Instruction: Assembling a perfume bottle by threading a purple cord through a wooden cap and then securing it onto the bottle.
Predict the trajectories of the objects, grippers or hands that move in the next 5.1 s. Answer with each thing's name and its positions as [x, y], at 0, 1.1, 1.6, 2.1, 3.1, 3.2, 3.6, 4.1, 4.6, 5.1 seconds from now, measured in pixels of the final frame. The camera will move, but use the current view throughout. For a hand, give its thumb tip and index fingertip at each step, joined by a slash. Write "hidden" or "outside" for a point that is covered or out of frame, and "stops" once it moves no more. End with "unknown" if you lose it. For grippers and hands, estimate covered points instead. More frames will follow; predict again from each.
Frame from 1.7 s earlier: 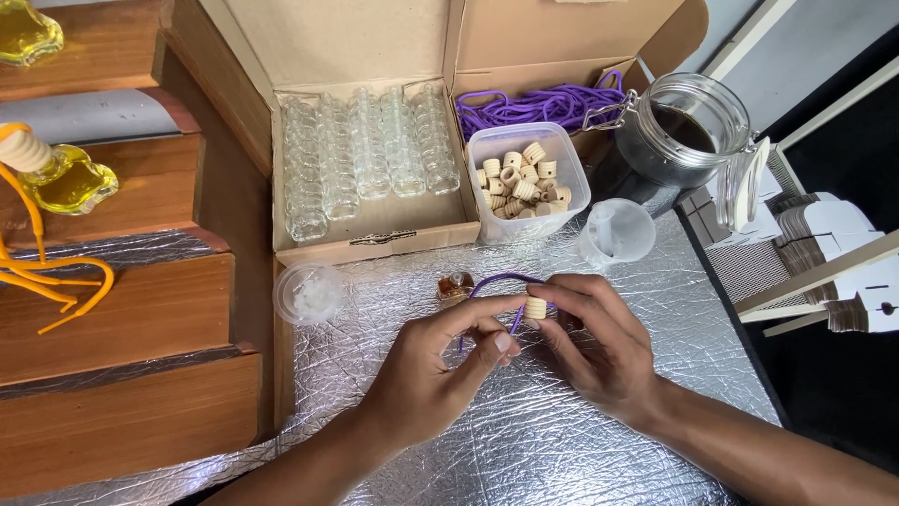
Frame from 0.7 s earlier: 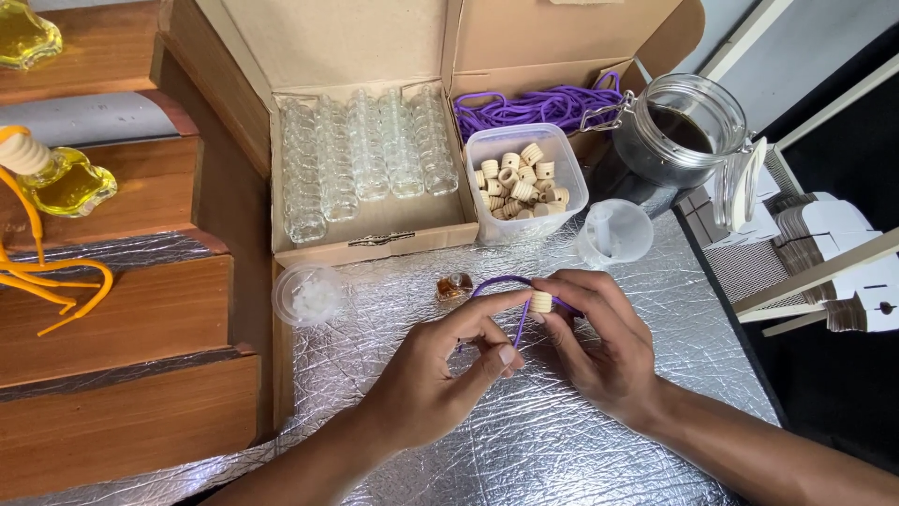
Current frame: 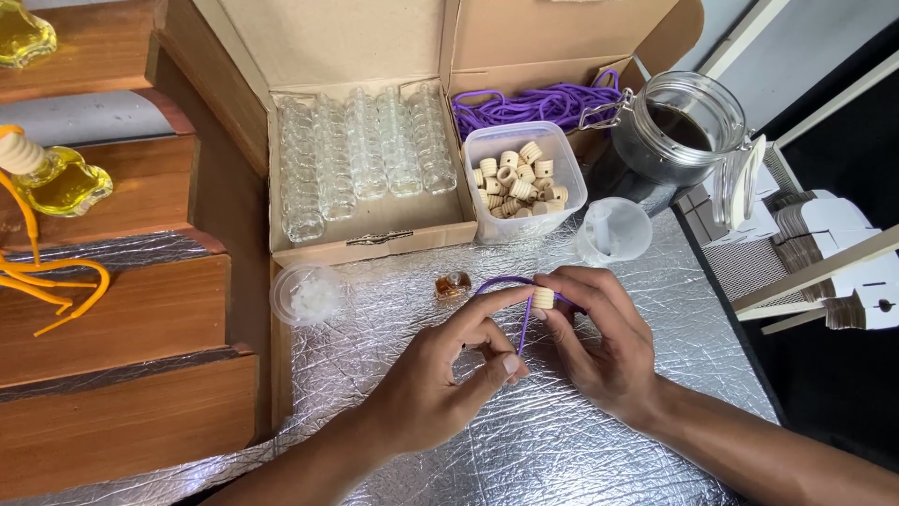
ribbed wooden cap: [544, 298] [549, 293] [552, 293] [536, 316] [459, 271] [454, 268] [446, 263] [487, 297] [512, 321] [521, 316]
purple cord: [511, 280] [515, 279] [518, 281] [516, 323] [482, 316] [479, 324] [463, 336] [465, 370] [484, 374] [489, 363]
left hand: [520, 363]/[531, 290] [527, 382]/[534, 284] [528, 398]/[532, 281] [506, 348]/[519, 306] [460, 289]/[471, 269] [453, 284]/[463, 271] [444, 277]/[450, 263] [489, 312]/[493, 298] [507, 337]/[512, 323] [495, 330]/[505, 312]
right hand: [543, 316]/[546, 280] [548, 310]/[550, 277] [550, 310]/[553, 276] [535, 333]/[540, 297] [501, 406]/[489, 388] [494, 417]/[494, 405] [479, 466]/[475, 459] [522, 349]/[523, 294] [516, 343]/[514, 300] [525, 337]/[522, 302]

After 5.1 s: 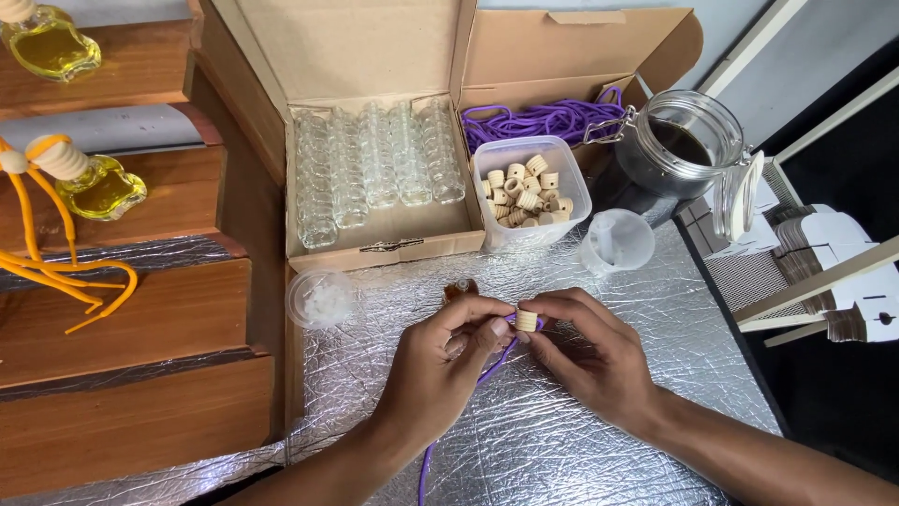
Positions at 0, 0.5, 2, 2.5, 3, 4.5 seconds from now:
purple cord: [496, 365] [506, 366] [514, 373] [516, 373] [521, 369] [523, 372]
left hand: [503, 333]/[512, 316] [508, 341]/[519, 310] [511, 350]/[523, 305] [512, 351]/[526, 305] [512, 352]/[526, 303] [506, 335]/[522, 311]

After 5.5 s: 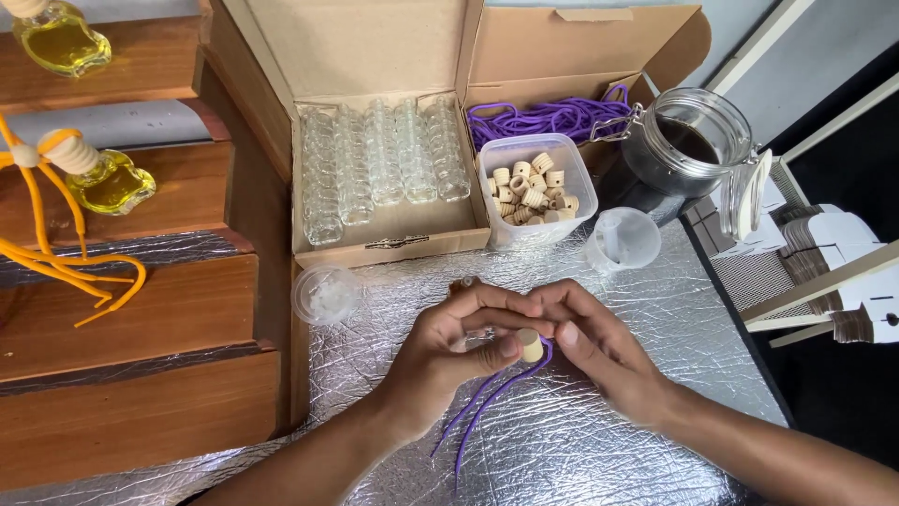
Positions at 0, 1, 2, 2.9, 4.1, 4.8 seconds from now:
ribbed wooden cap: [530, 344] [522, 326] [478, 277] [515, 323] [526, 313] [528, 311]
purple cord: [511, 379] [537, 376] [487, 360] [507, 381] [506, 368] [507, 368]
left hand: [526, 352]/[534, 316] [524, 340]/[539, 309] [478, 288]/[489, 251] [516, 330]/[524, 292] [508, 330]/[516, 307] [509, 333]/[517, 303]
right hand: [559, 332]/[522, 312] [537, 350]/[537, 348] [481, 474]/[462, 478] [523, 358]/[522, 311] [530, 340]/[525, 305] [532, 336]/[525, 297]

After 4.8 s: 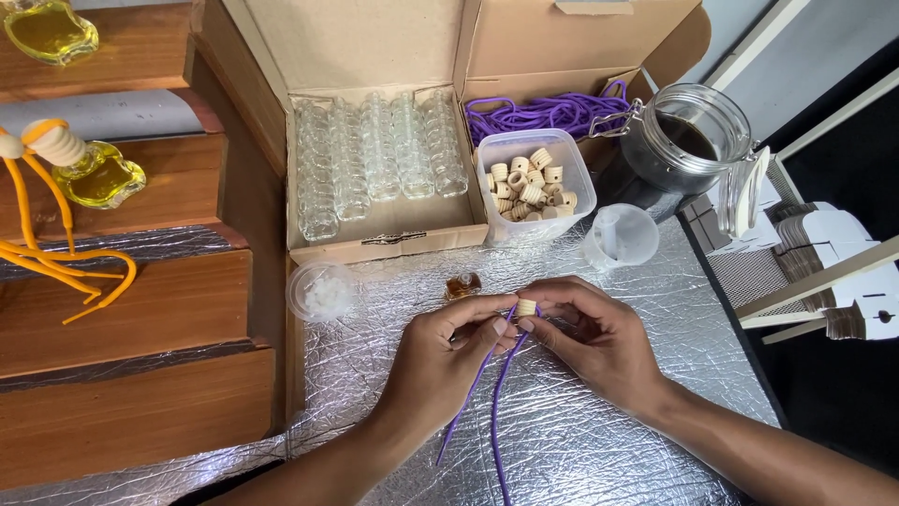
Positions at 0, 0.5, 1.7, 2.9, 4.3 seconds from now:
ribbed wooden cap: [525, 308] [526, 307] [529, 304] [530, 303] [521, 328]
purple cord: [504, 365] [508, 366] [525, 369] [528, 366] [542, 381]
right hand: [530, 333]/[523, 294] [531, 332]/[524, 293] [532, 329]/[526, 291] [535, 327]/[529, 291] [549, 302]/[493, 318]

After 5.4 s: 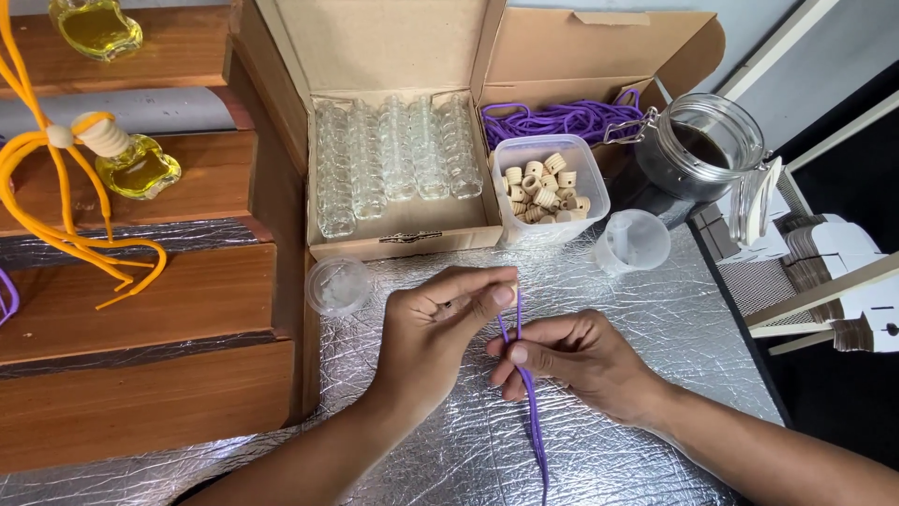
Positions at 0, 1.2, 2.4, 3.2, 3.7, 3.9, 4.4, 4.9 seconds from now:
ribbed wooden cap: [507, 292] [478, 257] [538, 318] [543, 315] [545, 314] [547, 312] [547, 312] [542, 324]
purple cord: [523, 368] [491, 349] [527, 376] [533, 370] [536, 371] stops
left hand: [508, 302]/[511, 273] [477, 264]/[478, 227] [523, 326]/[527, 314] [529, 329]/[536, 306] [530, 331]/[537, 303] [529, 330]/[537, 302] [530, 331]/[537, 301] [526, 322]/[535, 320]
right hand: [514, 359]/[489, 352] [493, 438]/[469, 433] [540, 338]/[537, 303] [550, 332]/[546, 304] [550, 332]/[549, 300] [551, 330]/[549, 299] [551, 329]/[550, 297] [544, 345]/[548, 312]

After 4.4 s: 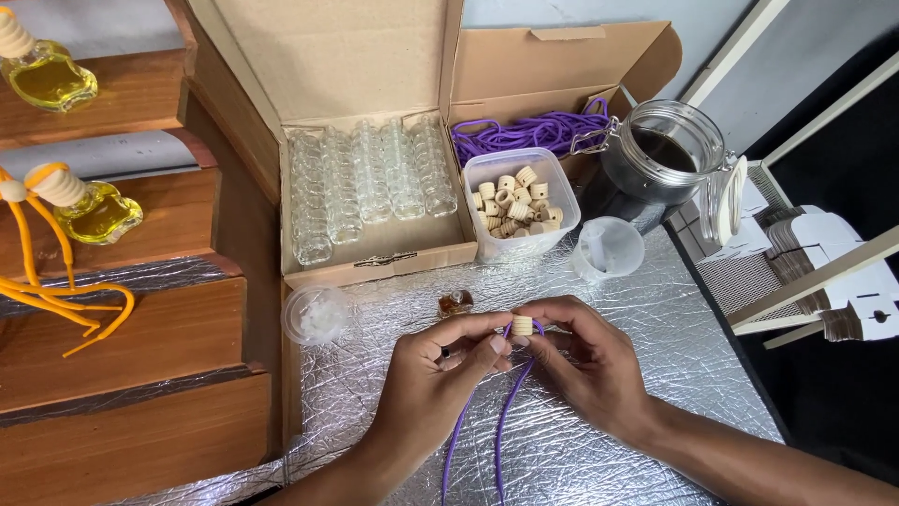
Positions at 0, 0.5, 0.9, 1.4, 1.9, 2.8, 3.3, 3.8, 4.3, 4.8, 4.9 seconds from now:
ribbed wooden cap: [523, 326] [519, 338] [517, 346] [499, 330] [503, 329] [454, 280] [458, 282] [466, 290] [497, 330] [515, 321] [513, 326]
purple cord: [515, 388] [514, 393] [515, 400] [528, 377] [526, 380] [463, 371] [464, 372] [472, 374] [490, 392] [515, 383] [514, 388]
left hand: [504, 348]/[511, 316] [498, 339]/[510, 335] [519, 356]/[515, 348] [501, 337]/[507, 313] [499, 339]/[511, 310] [453, 290]/[455, 252] [459, 294]/[463, 258] [466, 298]/[475, 271] [503, 339]/[485, 320] [500, 341]/[500, 329] [499, 333]/[497, 319]
right hand: [528, 343]/[525, 311] [523, 360]/[523, 326] [516, 369]/[514, 338] [560, 344]/[524, 321] [535, 304]/[467, 324] [455, 431]/[452, 455] [457, 455]/[436, 463] [462, 462]/[429, 442] [502, 359]/[499, 306] [516, 342]/[515, 312] [514, 347]/[514, 314]

